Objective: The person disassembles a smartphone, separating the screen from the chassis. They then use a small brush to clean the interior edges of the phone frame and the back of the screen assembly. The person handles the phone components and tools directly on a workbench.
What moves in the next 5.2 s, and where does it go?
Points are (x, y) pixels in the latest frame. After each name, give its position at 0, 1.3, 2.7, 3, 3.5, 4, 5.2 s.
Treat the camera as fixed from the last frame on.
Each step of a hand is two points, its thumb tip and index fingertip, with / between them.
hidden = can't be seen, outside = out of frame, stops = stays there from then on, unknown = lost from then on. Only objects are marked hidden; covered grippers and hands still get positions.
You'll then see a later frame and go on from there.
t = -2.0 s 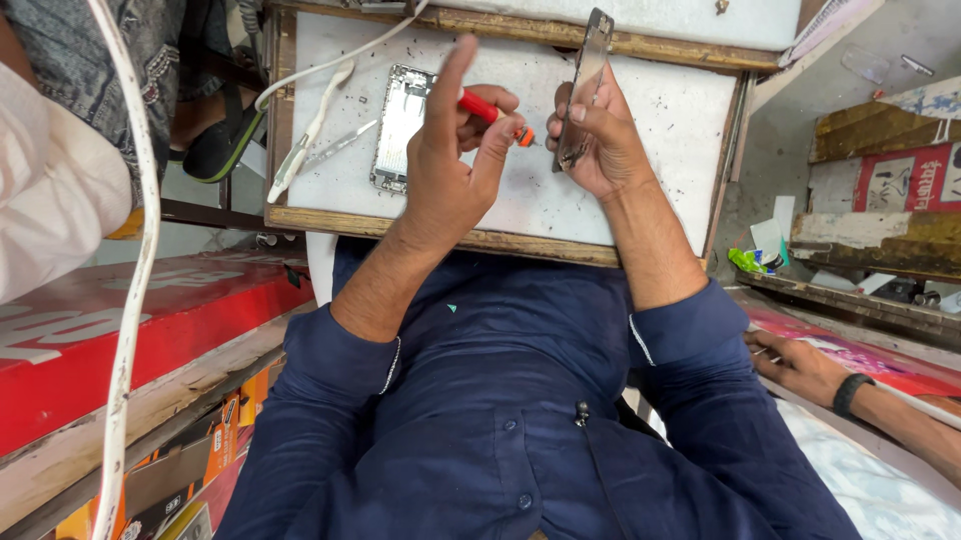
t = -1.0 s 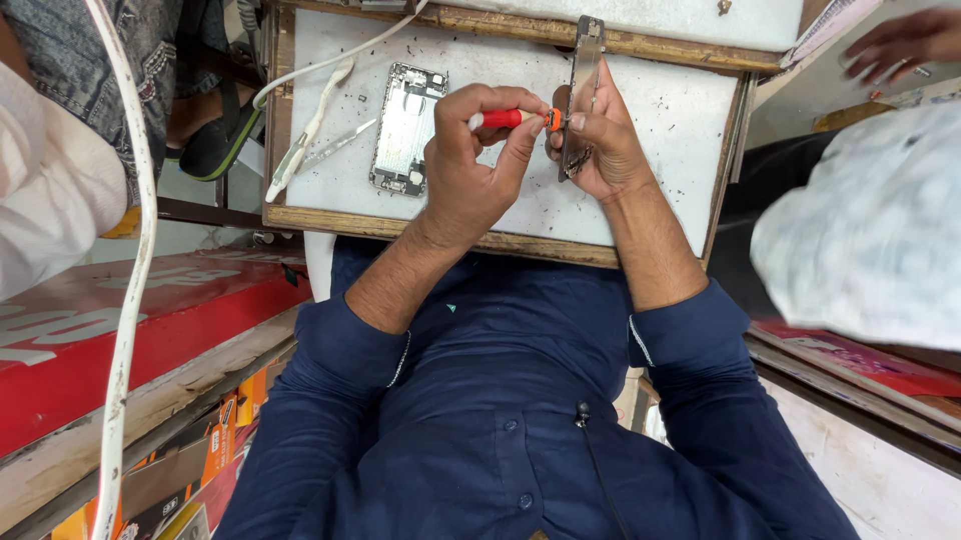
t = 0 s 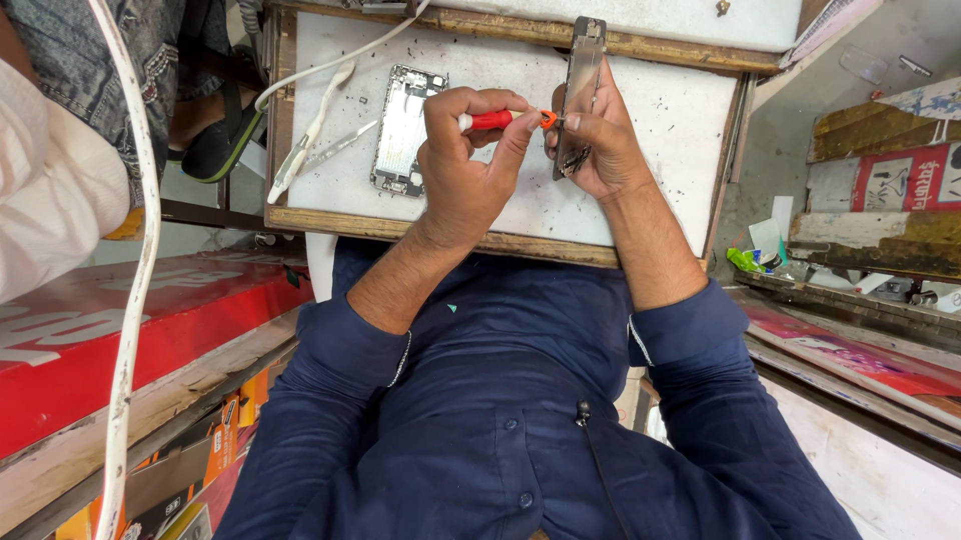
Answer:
red precision screwdriver: (510, 120) (526, 104) (514, 105) (511, 109) (508, 108) (488, 130) (486, 147)
phone screen assembly: (580, 98) (583, 91) (579, 94) (577, 92) (578, 92) (571, 101) (561, 105)
left hand: (532, 119)/(489, 99) (541, 117)/(527, 78) (540, 120)/(513, 70) (528, 115)/(494, 67) (529, 115)/(496, 77) (495, 144)/(482, 124) (497, 151)/(486, 142)
right hand: (566, 116)/(574, 41) (567, 109)/(577, 46) (557, 107)/(573, 37) (557, 110)/(574, 40) (559, 114)/(576, 46) (547, 119)/(563, 43) (536, 123)/(554, 47)

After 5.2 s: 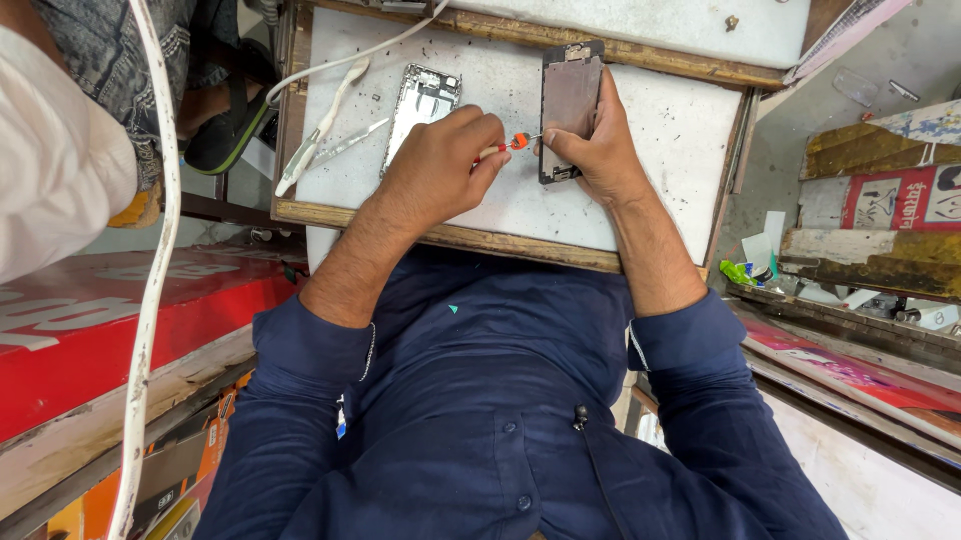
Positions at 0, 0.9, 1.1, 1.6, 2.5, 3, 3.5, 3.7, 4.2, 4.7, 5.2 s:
red precision screwdriver: (494, 150) (494, 148) (494, 151) (490, 145) (511, 138) (523, 134) (525, 117) (514, 108) (469, 107) (482, 152) (468, 152)
phone screen assembly: (569, 111) (566, 112) (567, 112) (599, 90) (615, 82) (621, 79) (624, 76) (627, 71) (621, 81) (580, 103) (565, 135)
left hand: (505, 154)/(494, 144) (505, 155)/(488, 147) (506, 163)/(490, 145) (498, 154)/(490, 135) (477, 184)/(516, 138) (520, 140)/(520, 129) (530, 116)/(530, 105) (530, 116)/(520, 93) (480, 102)/(476, 66) (530, 145)/(522, 125) (504, 136)/(510, 117)
right hand: (543, 128)/(564, 54) (539, 130)/(558, 56) (541, 129)/(558, 55) (569, 106)/(613, 32) (589, 90)/(636, 27) (605, 82)/(631, 24) (612, 68)/(634, 10) (623, 60)/(638, 6) (667, 28)/(605, 1) (596, 55)/(542, 34) (542, 113)/(537, 83)

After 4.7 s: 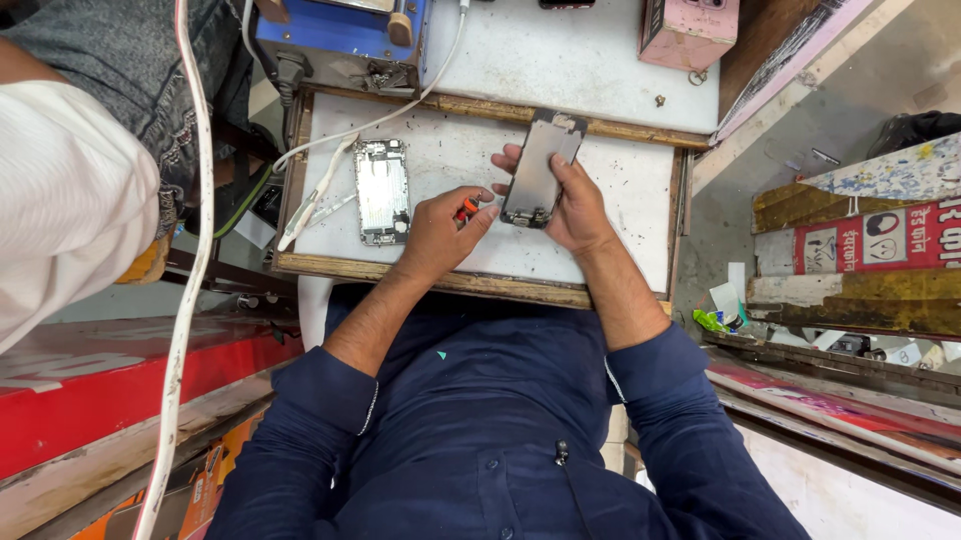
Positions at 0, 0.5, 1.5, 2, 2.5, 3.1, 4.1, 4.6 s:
red precision screwdriver: (463, 212) (450, 211) (433, 216) (464, 186) (468, 197) (473, 198) (488, 209) hidden
phone screen assembly: (542, 168) (532, 196) (522, 233) stops
left hand: (504, 204)/(496, 188) (481, 197)/(486, 182) (457, 210)/(460, 207) (481, 197)/(457, 144) (491, 202)/(472, 156) (494, 204)/(478, 159) (497, 213)/(496, 186) (489, 207)/(505, 195)
right hand: (552, 132)/(508, 117) (512, 178)/(507, 155) (517, 260)/(512, 206) (492, 269)/(491, 236) (476, 285)/(475, 264) (477, 282)/(476, 265) (423, 378)/(407, 367) (470, 355)/(451, 335)

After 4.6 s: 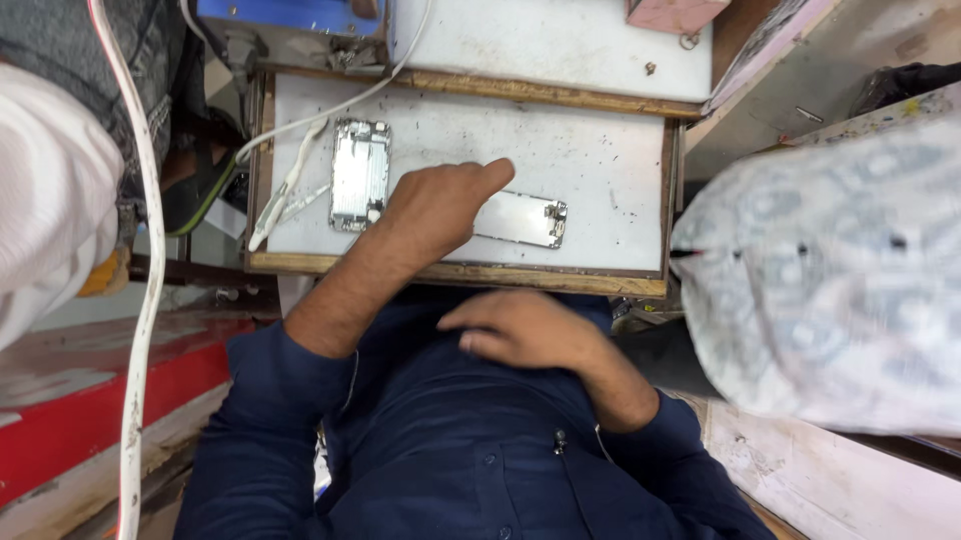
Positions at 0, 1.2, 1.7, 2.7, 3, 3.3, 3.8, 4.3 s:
red precision screwdriver: hidden hidden (446, 176) (449, 175) (449, 172) (436, 189) (435, 209) (437, 210)
left hand: (475, 190)/(492, 176) (493, 192)/(482, 163) (464, 176)/(446, 146) (469, 166)/(441, 140) (468, 162)/(442, 136) (448, 182)/(423, 148) (452, 207)/(423, 163) (453, 208)/(427, 164)
right hand: (464, 347)/(443, 326) (486, 213)/(496, 201) (485, 217)/(488, 196) (498, 191)/(497, 170) (495, 176)/(498, 170) (507, 167)/(500, 157) (501, 266)/(493, 198) (498, 249)/(497, 197)

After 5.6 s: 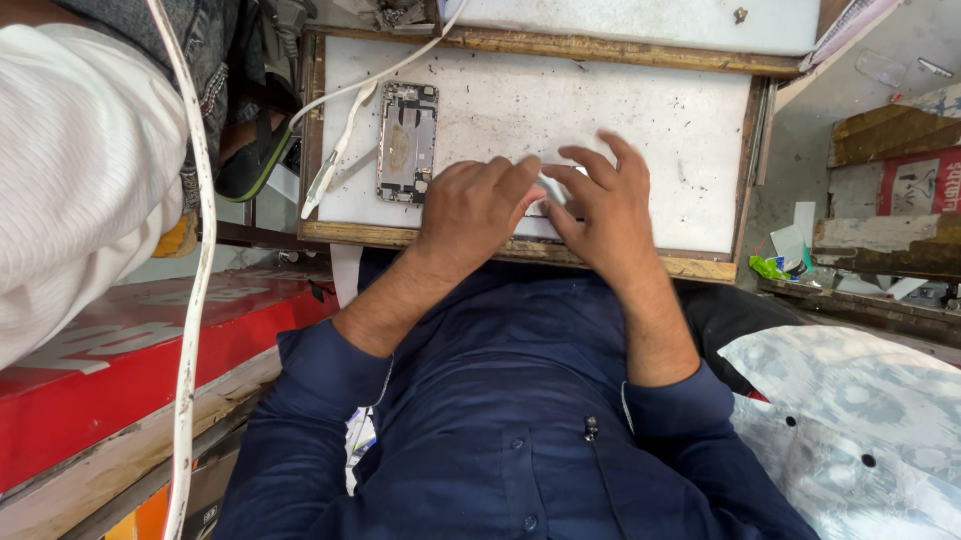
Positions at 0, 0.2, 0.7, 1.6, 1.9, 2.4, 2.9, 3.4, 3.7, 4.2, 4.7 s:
red precision screwdriver: (535, 193) hidden hidden (494, 179) (497, 179) (506, 179) (514, 179) (483, 170) (462, 161) (479, 177) (496, 190)
left hand: (540, 196)/(545, 160) (522, 201)/(542, 169) (530, 196)/(547, 158) (518, 183)/(495, 146) (521, 186)/(500, 148) (533, 191)/(548, 161) (530, 189)/(524, 148) (502, 169)/(468, 131) (480, 157)/(442, 122) (497, 176)/(465, 138) (514, 191)/(498, 154)
right hand: (552, 204)/(554, 173) (543, 197)/(543, 185) (536, 199)/(540, 191) (528, 203)/(527, 187) (533, 199)/(531, 185) (534, 203)/(538, 190) (532, 203)/(534, 190) (529, 189)/(533, 183) (570, 143)/(569, 137) (561, 183)/(560, 180) (536, 198)/(532, 182)

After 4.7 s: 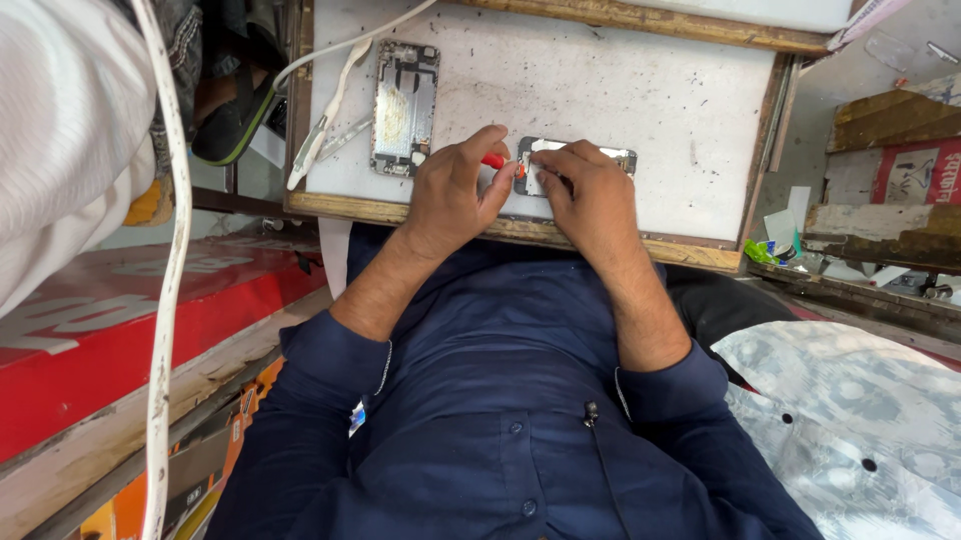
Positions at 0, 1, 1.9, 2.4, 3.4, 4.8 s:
left hand: (519, 165)/(505, 125) (540, 174)/(559, 141) (542, 170)/(559, 138) (541, 170)/(547, 126) (518, 170)/(487, 130) (532, 168)/(558, 132)

